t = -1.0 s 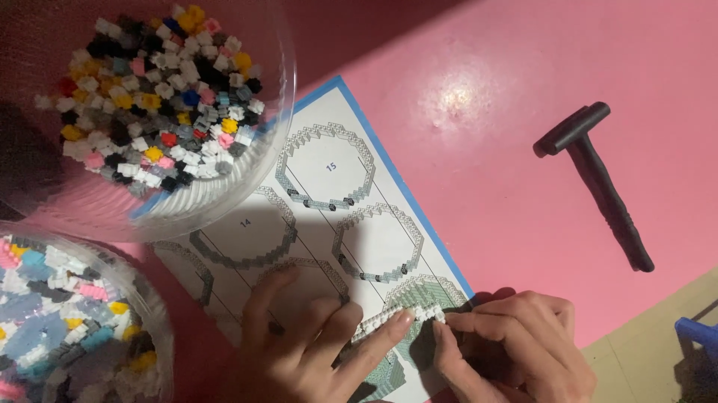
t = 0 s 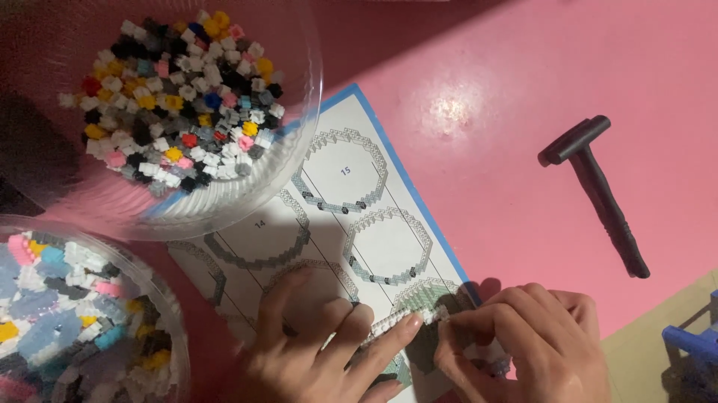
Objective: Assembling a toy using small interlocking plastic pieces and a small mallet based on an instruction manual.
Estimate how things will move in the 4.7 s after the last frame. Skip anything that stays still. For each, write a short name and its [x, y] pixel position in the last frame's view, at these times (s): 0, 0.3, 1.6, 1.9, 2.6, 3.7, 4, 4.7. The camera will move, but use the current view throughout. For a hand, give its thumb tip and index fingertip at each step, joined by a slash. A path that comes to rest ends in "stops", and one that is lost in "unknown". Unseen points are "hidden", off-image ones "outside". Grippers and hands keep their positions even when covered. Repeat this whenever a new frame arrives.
small black mallet: [596, 188] [596, 188] [596, 188] [596, 188] [596, 188] [596, 188] [627, 230] [496, 344]
left hand: [408, 368]/[413, 315] [414, 374]/[413, 314] [415, 382]/[411, 316] [416, 382]/[409, 315] [416, 376]/[409, 314] [407, 382]/[415, 320] [410, 391]/[418, 327] [412, 388]/[421, 329]
right hand: [437, 320]/[460, 342] [437, 321]/[458, 335] [447, 334]/[450, 325] [438, 329]/[448, 325] [438, 319]/[454, 332] [611, 245]/[665, 219] [674, 306]/[682, 292] [563, 400]/outside

